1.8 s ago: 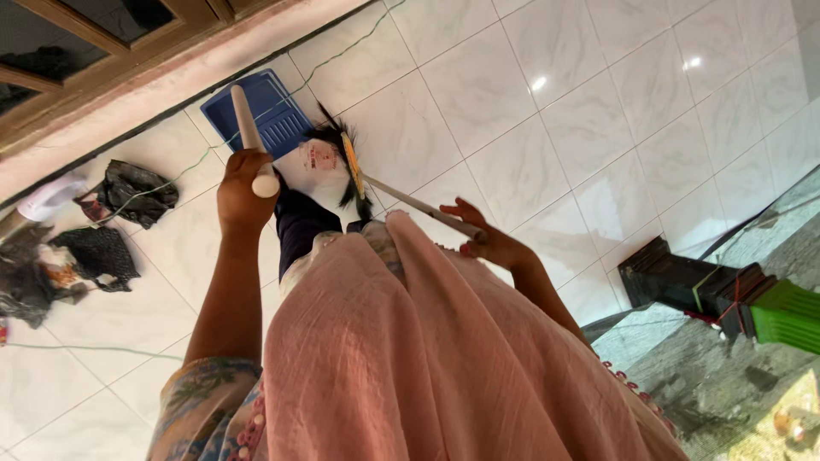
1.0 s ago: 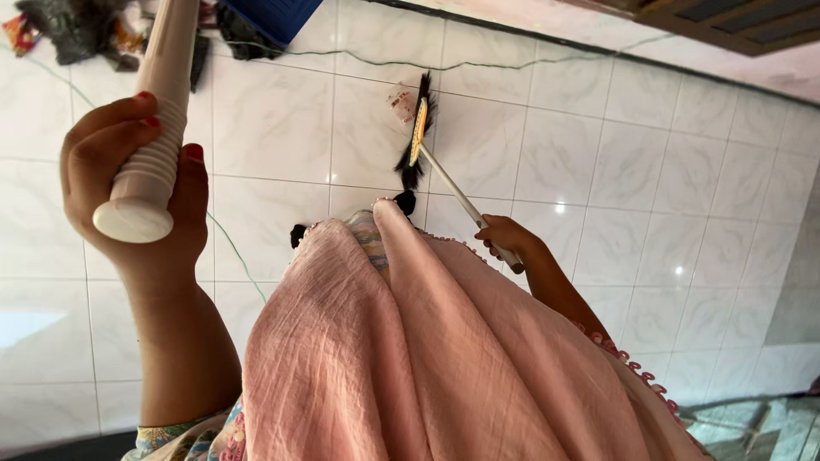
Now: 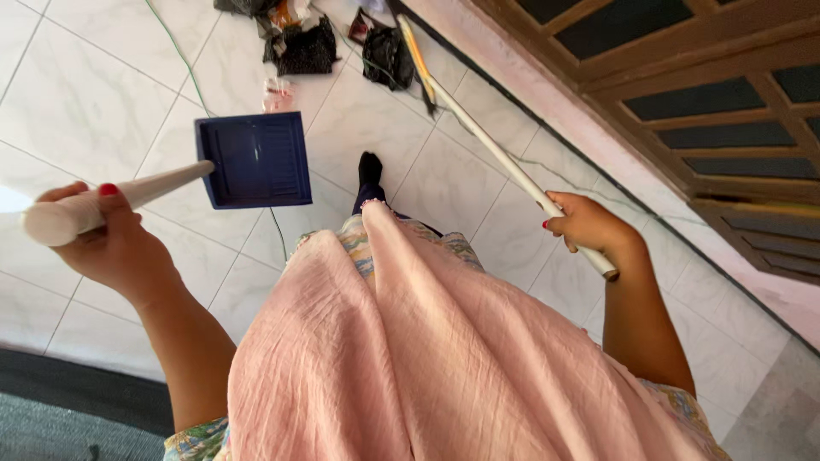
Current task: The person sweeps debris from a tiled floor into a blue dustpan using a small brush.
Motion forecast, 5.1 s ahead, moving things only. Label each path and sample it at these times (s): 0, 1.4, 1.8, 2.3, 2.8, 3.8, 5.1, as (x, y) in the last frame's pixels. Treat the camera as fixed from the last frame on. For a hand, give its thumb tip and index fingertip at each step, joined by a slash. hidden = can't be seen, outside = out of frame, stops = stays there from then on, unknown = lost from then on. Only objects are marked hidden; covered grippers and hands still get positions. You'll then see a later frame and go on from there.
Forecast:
white-handled broom with black bristles: (442, 93) (403, 93) (319, 102) (220, 95) (272, 95) (372, 48) outside
blue dustpan with white handle: (254, 160) (193, 76) (102, 101) (66, 123) (83, 115) (135, 87) (171, 113)
black bubble wrap: (302, 49) (302, 49) (302, 49) (112, 52) (187, 73) stops
left hand: (116, 200)/(81, 196) (73, 120)/(52, 110) (15, 150)/outside (5, 164)/outside outside (44, 147)/(19, 145) (106, 208)/(84, 215)
right hand: (550, 229)/(539, 208) (486, 206)/(487, 196) (393, 202)/(397, 190) (366, 213)/(364, 179) (334, 187)/(336, 180) (427, 126)/(434, 129) (454, 28)/(435, 5)

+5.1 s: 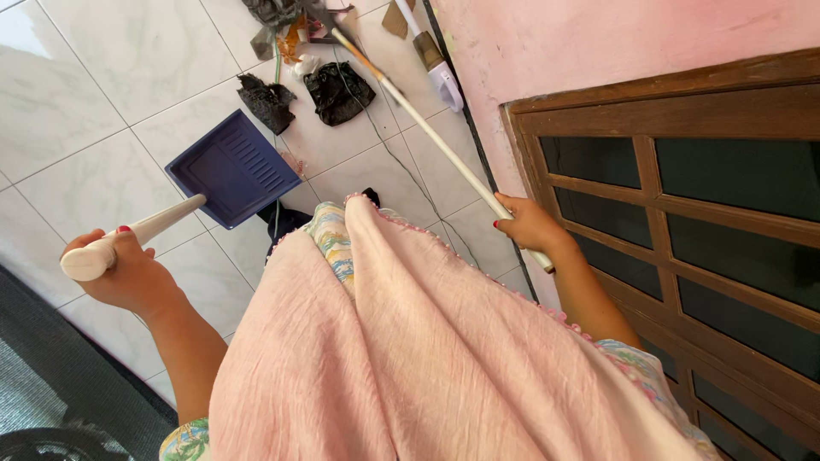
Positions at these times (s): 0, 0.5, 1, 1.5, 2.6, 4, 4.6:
white-handled broom with black bristles: (388, 86) (387, 36) (382, 80) (414, 90) (184, 180) (355, 175) (362, 149)
blue dustpan with white handle: (232, 169) (228, 149) (246, 159) (235, 156) outside (227, 199) (232, 216)
black bubble wrap: (266, 101) (266, 101) (266, 101) (266, 101) hidden (309, 115) (321, 111)
maroon and white wrapper: (341, 60) (341, 60) (311, 49) (304, 54) hidden hidden hidden
brown cardboard piece: (396, 19) (391, 50) (386, 86) stops
left hand: (124, 234)/(100, 235) (120, 250)/(91, 251) (134, 231)/(110, 232) (87, 249)/(55, 247) outside (149, 218)/(130, 209) (189, 235)/(178, 237)
right hand: (495, 225)/(492, 195) (440, 156)/(445, 131) (496, 237)/(490, 208) (476, 248)/(482, 219) (253, 340)/(263, 304) (406, 370)/(416, 327) (412, 296)/(422, 262)

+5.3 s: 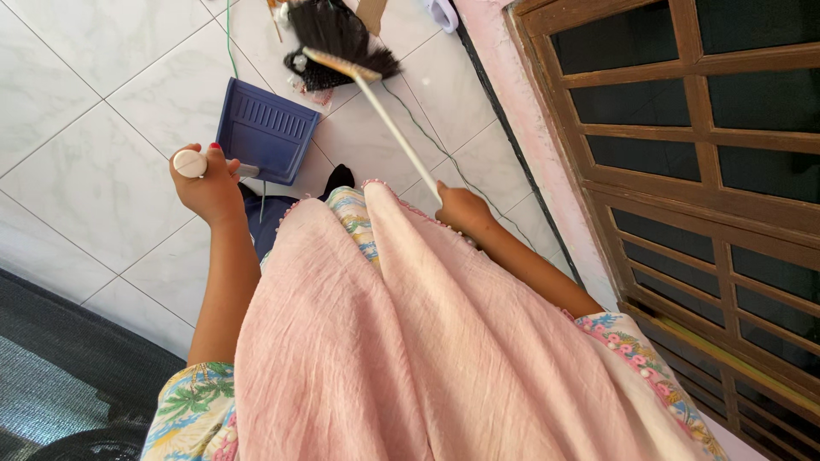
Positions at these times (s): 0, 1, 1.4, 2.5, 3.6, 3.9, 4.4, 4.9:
white-handled broom with black bristles: (363, 85) (357, 19) (316, 23) (339, 67) (358, 103) (325, 113) (311, 182) (369, 84)
blue dustpan with white handle: (266, 132) (263, 134) (256, 138) (252, 149) (233, 175) (250, 172) (276, 177) (278, 183)
black bubble wrap: (318, 64) (278, 115) (272, 121) (258, 159) (245, 179) (254, 178) (261, 180) (267, 182)
crumpled black plastic bag: (336, 43) (336, 43) (336, 43) (336, 43) (336, 43) (331, 87) (304, 135) (289, 123)
orange wrapper: (259, 2) (259, 2) (259, 2) (234, 103) (237, 112) (237, 108) (242, 116) (241, 117)
maroon and white wrapper: hidden hidden hidden (265, 127) (257, 158) (270, 155) (259, 174) hidden
crumpled white tissue: (282, 14) (282, 14) (282, 14) (255, 111) hidden hidden hidden hidden
brown cardboard piece: (372, 13) (372, 13) (372, 13) hidden hidden hidden (310, 101) (308, 107)
left hand: (210, 147)/(196, 148) (247, 174)/(231, 172) (234, 188)/(220, 183) (206, 186)/(193, 178) (218, 218)/(210, 206) (232, 219)/(222, 205) (255, 216)/(246, 203) (253, 235)/(238, 222)
right hand: (446, 211)/(441, 179) (404, 116)/(404, 87) (406, 128)/(403, 132) (490, 262)/(491, 240) (404, 266)/(407, 255) (394, 251)/(391, 252) (476, 315)/(465, 302) (428, 202)/(432, 176)

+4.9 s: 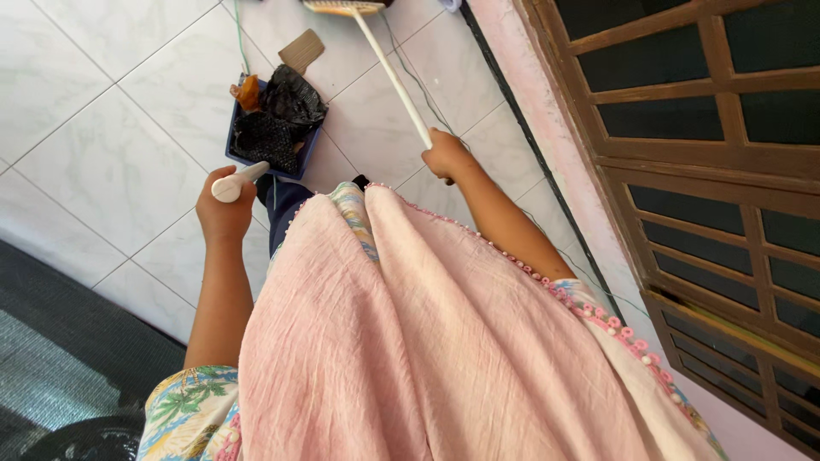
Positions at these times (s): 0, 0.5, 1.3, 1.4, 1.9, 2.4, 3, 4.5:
white-handled broom with black bristles: (364, 26) (348, 133) (465, 46) (452, 39) (383, 62) (388, 60) (369, 41) (367, 80)
blue dustpan with white handle: (273, 132) (272, 135) (331, 93) (319, 94) (296, 100) (298, 99) (293, 100) (296, 113)
black bubble wrap: (265, 138) (265, 140) (323, 99) (312, 101) (292, 106) (291, 107) (283, 108) (286, 123)
crumpled black plastic bag: (293, 97) (317, 83) (355, 61) (340, 63) (311, 65) (314, 82) (305, 72) (308, 101)
orange wrapper: (246, 92) (246, 95) (311, 46) (294, 55) (265, 65) (264, 66) (259, 65) (262, 80)
brown cardboard piece: (301, 50) (292, 73) (357, 16) (357, 16) (312, 28) (306, 40) hidden hidden
left hand: (248, 184)/(233, 171) (248, 184)/(238, 171) (290, 137)/(281, 127) (289, 132)/(278, 124) (284, 130)/(269, 122) (284, 129)/(272, 119) (283, 150)/(270, 139) (283, 210)/(265, 197)
right hand: (428, 153)/(433, 129) (479, 205)/(470, 194) (512, 197)/(512, 181) (505, 188)/(504, 174) (465, 171)/(460, 148) (536, 214)/(537, 185) (477, 164)/(469, 144) (482, 190)/(479, 169)

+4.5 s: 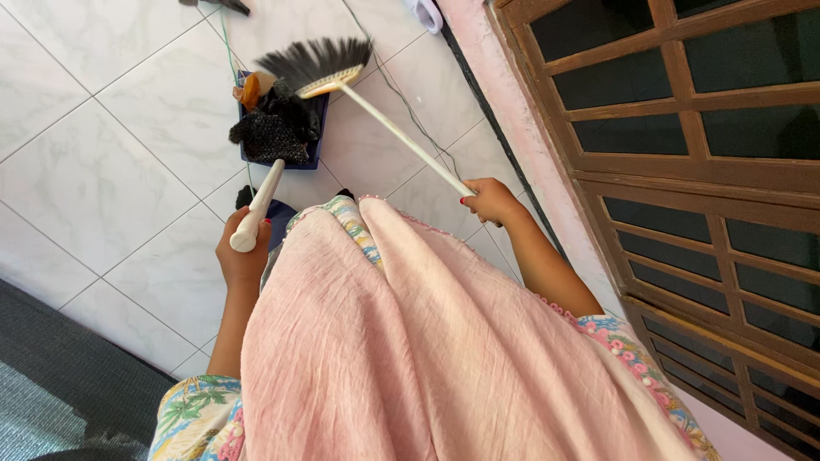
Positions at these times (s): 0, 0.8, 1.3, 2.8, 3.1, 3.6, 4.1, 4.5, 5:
white-handled broom with black bristles: (352, 93) (415, 29) outside outside outside outside outside outside outside
blue dustpan with white handle: (282, 124) (308, 56) outside outside outside outside (114, 2) (115, 11) (90, 12)
black bubble wrap: (272, 134) (297, 71) outside outside outside outside (115, 20) (116, 31) (84, 24)
crumpled black plastic bag: (295, 113) (320, 33) outside outside outside outside outside outside hidden
orange wrapper: (249, 91) (269, 17) outside outside outside outside outside outside outside
small gray plastic scrap: outside outside outside outside outside outside outside outside (212, 32)
large gray plastic bag: hidden hidden outside outside outside outside outside outside (96, 23)
small red wrapper: hidden hidden outside outside outside outside outside outside (225, 12)
left hand: (267, 221)/(249, 208) (244, 163)/(226, 147) (146, 68)/(117, 52) outside outside outside (165, 119)/(138, 123) (140, 120)/(122, 120) (93, 72)/(79, 73)
right hand: (466, 201)/(462, 180) (467, 220)/(473, 199) (427, 112)/(421, 111) outside outside outside outside outside outside

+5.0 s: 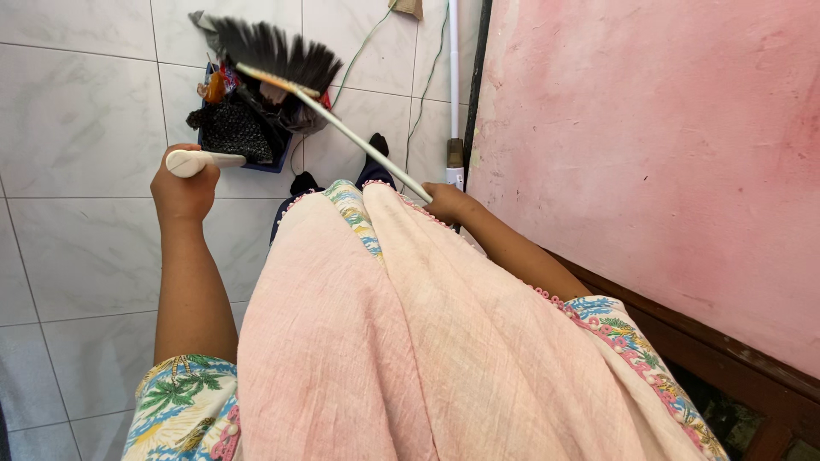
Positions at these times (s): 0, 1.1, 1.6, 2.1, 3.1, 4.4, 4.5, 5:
white-handled broom with black bristles: (314, 104) (358, 52) (465, 4) outside (287, 21) outside (412, 17) (337, 69)
blue dustpan with white handle: (245, 125) (249, 133) (259, 116) (267, 104) (257, 117) (249, 134) stops
black bubble wrap: (233, 129) (226, 139) (242, 121) (249, 110) (239, 121) (231, 139) (230, 139) (228, 146)
orange wrapper: (213, 87) (208, 99) (225, 80) (230, 70) (220, 80) (210, 99) (208, 100) (204, 112)
brown cardboard piece: (406, 8) (406, 8) (406, 8) outside (346, 34) (346, 34) (346, 34) (297, 30)
large gray plastic bag: (215, 36) (222, 66) stops
colorful noodle packet: (231, 77) (257, 78) (270, 62) (273, 52) (267, 61) (259, 73) (258, 72) (255, 81)
small white and pink packet: (272, 92) (277, 101) (294, 82) (299, 72) (288, 79) (278, 97) (278, 98) (275, 105)
left hand: (210, 164)/(197, 153) (218, 174)/(205, 160) (220, 192)/(201, 171) (226, 186)/(204, 165) (230, 190)/(209, 168) (226, 194)/(212, 172) (240, 192)/(217, 175) (239, 179)/(215, 174)
right hand: (422, 209)/(422, 198) (513, 203)/(511, 176) (499, 128)/(497, 128) (542, 132)/(523, 116) (441, 140)/(433, 154) (487, 180)/(482, 197) (491, 184)/(486, 201) (445, 203)/(448, 211)

